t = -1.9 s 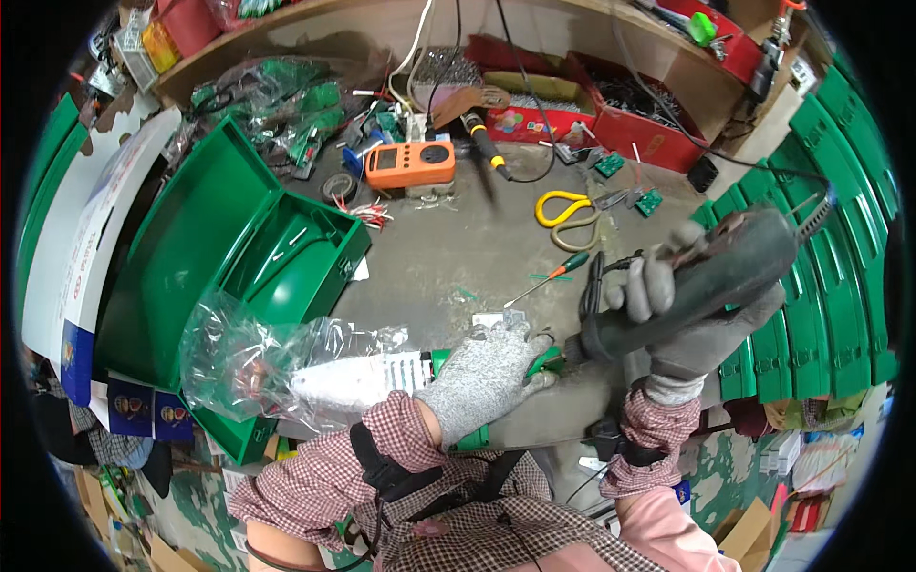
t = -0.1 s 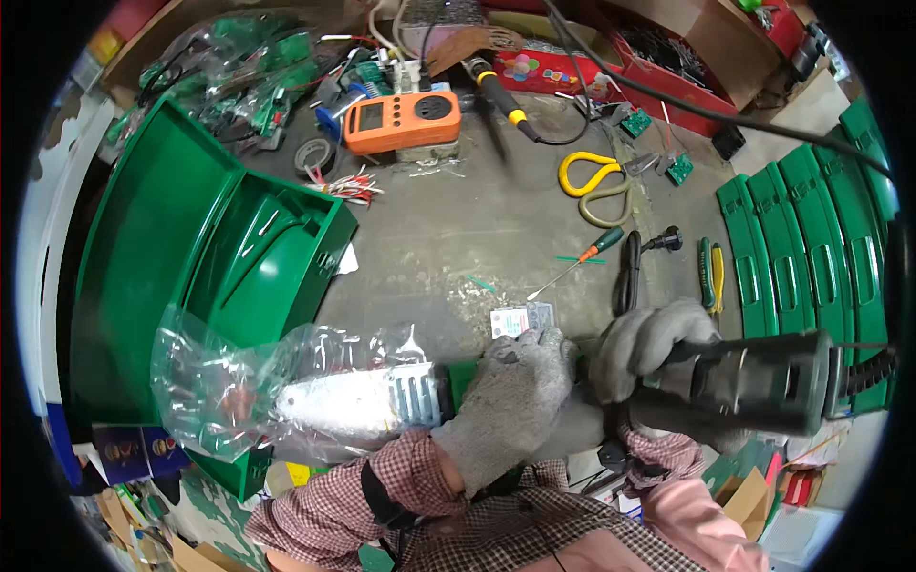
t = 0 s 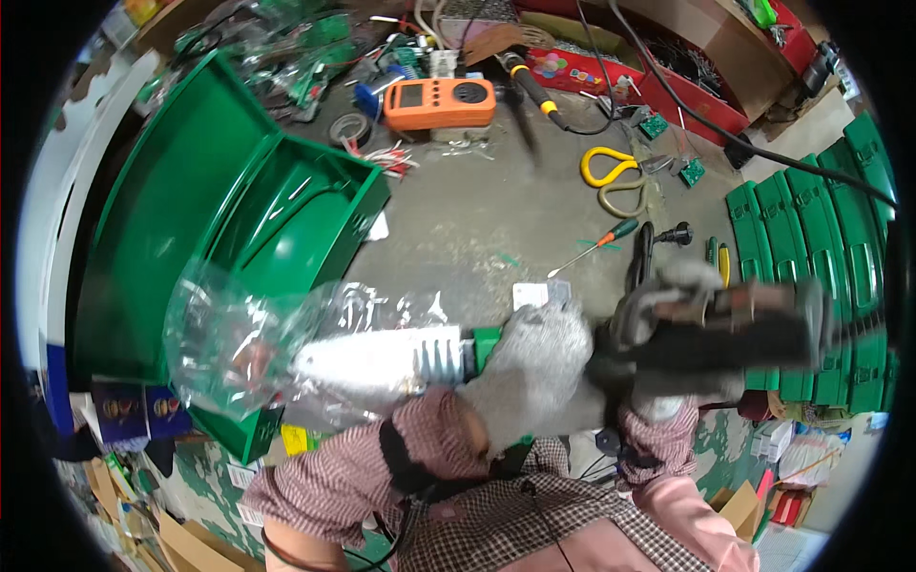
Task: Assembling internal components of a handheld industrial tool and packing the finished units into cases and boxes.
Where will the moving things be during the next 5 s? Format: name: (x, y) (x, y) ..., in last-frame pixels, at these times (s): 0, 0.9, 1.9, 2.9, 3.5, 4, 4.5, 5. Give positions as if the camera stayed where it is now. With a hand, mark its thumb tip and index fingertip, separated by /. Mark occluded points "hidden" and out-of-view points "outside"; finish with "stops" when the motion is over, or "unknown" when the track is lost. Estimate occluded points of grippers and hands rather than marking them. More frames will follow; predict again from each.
dark electric screwdriver: (713, 343) (619, 517) (670, 462) (542, 238) (669, 320) (656, 319) (644, 316) (667, 353)
green and silver pipe welding tool: (461, 356) (479, 328) (458, 345) (440, 361) (452, 360) (447, 366) (452, 374) (438, 363)
clear plastic bag: (293, 347) (293, 347) (293, 347) (272, 355) (275, 359) (272, 364) (271, 374) (271, 366)
left hand: (557, 366)/(572, 329) (586, 318)/(578, 305) (571, 343)/(566, 295) (479, 387)/(469, 325) (440, 402)/(436, 335) (437, 401)/(427, 346) (433, 410)/(420, 379) (424, 398)/(412, 363)
right hand: (716, 382)/(677, 267) (607, 505)/(547, 495) (651, 493)/(568, 418) (523, 322)/(471, 261) (719, 310)/(704, 286) (712, 312)/(692, 285) (728, 309)/(701, 284) (720, 345)/(706, 314)

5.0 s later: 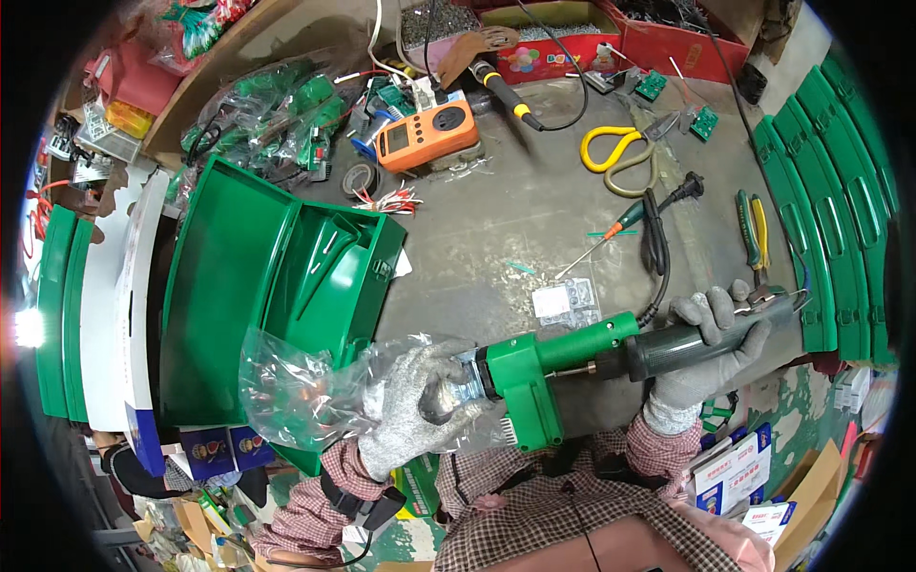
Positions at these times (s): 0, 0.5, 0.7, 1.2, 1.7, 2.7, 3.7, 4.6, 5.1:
dark electric screwdriver: (701, 343) (691, 345) (694, 346) (697, 351) (777, 256) (785, 282) stops
green and silver pipe welding tool: (484, 373) (483, 374) (491, 368) (482, 377) (500, 366) (504, 325) (526, 242) (557, 173) (568, 180)
clear plastic bag: (341, 392) (341, 391) (344, 381) (339, 390) (323, 392) (281, 321) (310, 99) outside (579, 138)
left hand: (476, 407)/(457, 377) (475, 406)/(455, 379) (486, 406)/(466, 384) (477, 417)/(452, 381) (488, 401)/(462, 337) (482, 350)/(448, 316) (422, 365)/(430, 348) (643, 343)/(657, 270) (635, 436)/(651, 421)
right hand: (766, 324)/(745, 291) (764, 325)/(743, 295) (768, 328)/(741, 304) (751, 340)/(710, 308) (755, 300)/(765, 251) (580, 360)/(573, 303) (630, 333)/(602, 297) (597, 330)/(625, 261) (611, 325)/(644, 247)

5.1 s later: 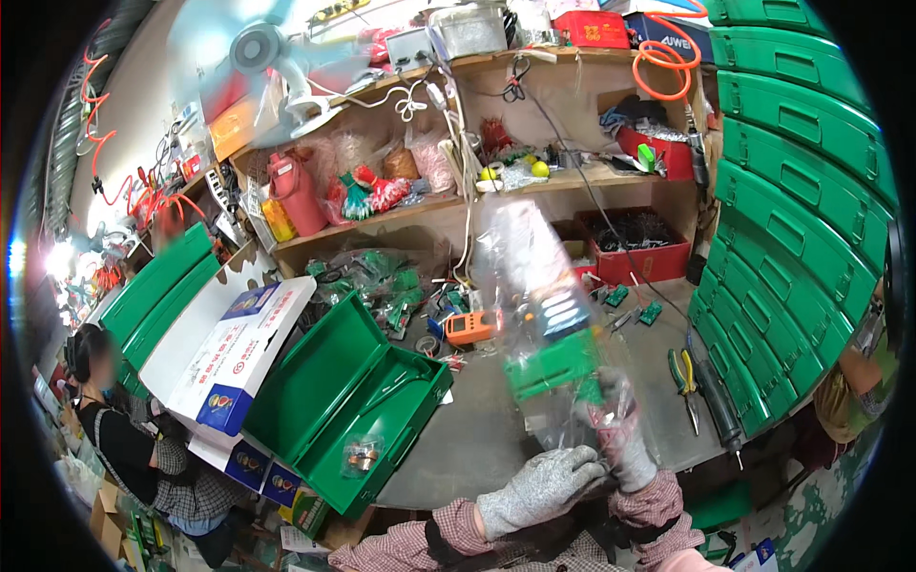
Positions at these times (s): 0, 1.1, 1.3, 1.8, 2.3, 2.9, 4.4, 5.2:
green and silver pipe welding tool: (551, 343) (371, 397) (363, 400) (365, 412) (361, 404) (369, 399) (375, 406) (385, 413)
clear plastic bag: (547, 315) (367, 407) (359, 403) (352, 407) (352, 407) (369, 385) (376, 381) (388, 385)
left hand: (591, 486)/(600, 470) (352, 496)/(326, 458) (362, 511)/(351, 473) (372, 511)/(356, 487) (370, 485)/(341, 451) (378, 464)/(358, 434) (386, 475)/(379, 451) (380, 471)/(366, 452)
right hand: (572, 420)/(591, 376) (360, 428)/(366, 440) (345, 444)/(356, 444) (435, 518)/(410, 477) (394, 440)/(365, 412) (388, 453)/(398, 439) (359, 410)/(360, 395) (379, 416)/(379, 408)

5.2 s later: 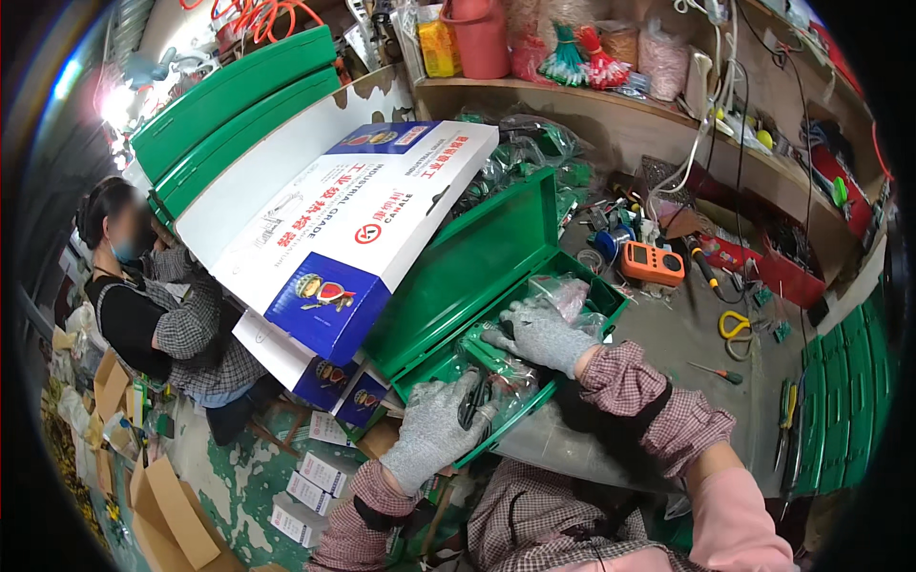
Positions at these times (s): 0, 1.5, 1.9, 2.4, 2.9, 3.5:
green metal carrying case: (487, 307) (511, 344) stops
left hand: (493, 417)/(477, 387) (470, 460)/(464, 417) (470, 456)/(463, 420) (468, 455)/(462, 421) (468, 455)/(460, 423) (475, 455)/(459, 428)
right hand: (498, 340)/(496, 327) (607, 314)/(598, 332) (607, 309)/(603, 315) (609, 312)/(605, 315) (600, 327)/(611, 315) (597, 341)/(608, 333)

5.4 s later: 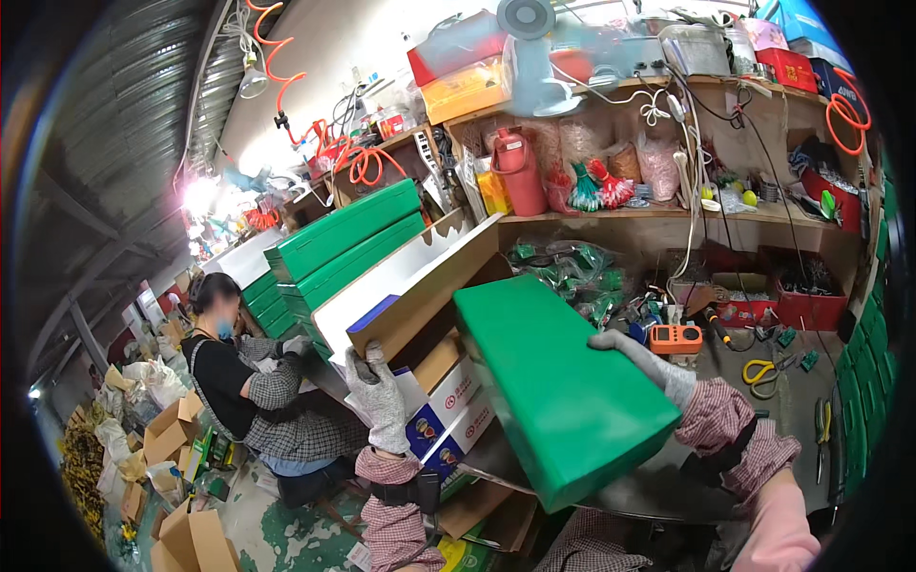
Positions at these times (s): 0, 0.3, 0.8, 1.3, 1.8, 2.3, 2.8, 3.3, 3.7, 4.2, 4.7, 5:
green metal carrying case: (561, 383) (575, 344) (536, 348) (486, 362) (466, 334) (446, 307) (379, 328) (379, 318) (391, 309) (376, 321) hidden hidden
white and blue printed cardboard box: (422, 307) (434, 304) (427, 331) (432, 315) (449, 318) (433, 314) (391, 321) (398, 337) (418, 333) stops
left hand: (370, 344)/(366, 343) (384, 341)/(377, 340) (406, 393)/(377, 347) (422, 398)/(396, 365) (457, 405)/(436, 353) (367, 278)/(356, 277) (291, 298)/(297, 294) (309, 313)/(305, 308) (325, 333)/(314, 311) (342, 343)/(333, 326) (343, 351)/(343, 338) (346, 352)/(346, 337)
right hand: (593, 338)/(565, 361) (607, 300)/(583, 317) (561, 306)/(545, 326) (514, 300)/(511, 314) (464, 349)/(465, 333) (522, 284)/(523, 283) (428, 283)/(462, 275) (439, 278)/(436, 245) (491, 242)/(487, 244) (439, 313)/(434, 287) stops

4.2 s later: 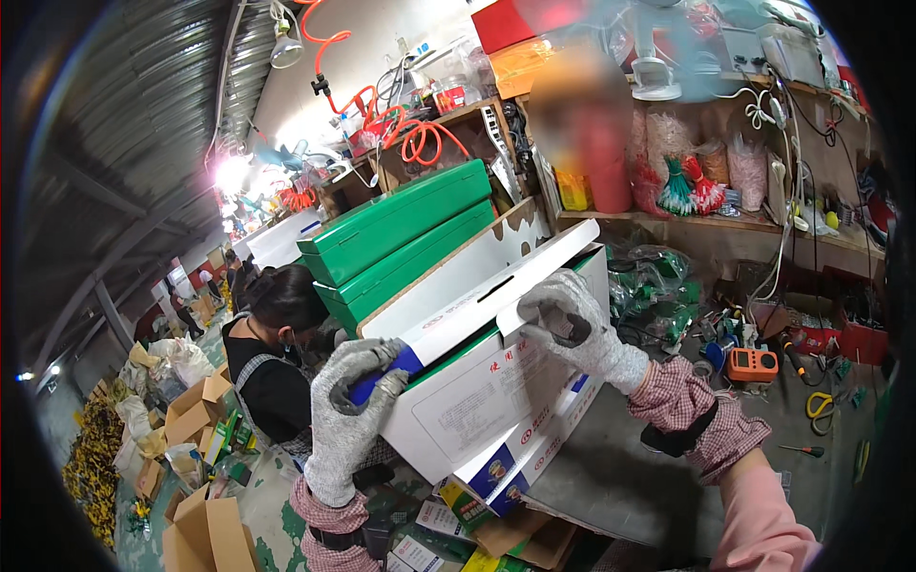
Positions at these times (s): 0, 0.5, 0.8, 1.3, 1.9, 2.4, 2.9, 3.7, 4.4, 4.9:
white and blue printed cardboard box: (487, 357) (485, 361) (489, 356) (488, 355) (500, 340) (505, 331) (500, 341) (495, 346) (485, 354) (483, 356)
left hand: (399, 379)/(387, 356) (400, 389)/(400, 372) (404, 390)/(404, 372) (477, 363)/(456, 335) (508, 344)/(498, 326) (497, 338)/(492, 324) (504, 345)/(490, 331) (502, 350)/(484, 319) (510, 337)/(455, 295) (419, 434)/(339, 367)
right hand: (524, 336)/(521, 304) (529, 338)/(523, 311) (531, 335)/(524, 312) (531, 326)/(523, 306) (529, 330)/(524, 312) (585, 246)/(571, 234) (523, 327)/(514, 306) (531, 335)/(529, 317) (515, 314)/(511, 272) (580, 253)/(574, 248)

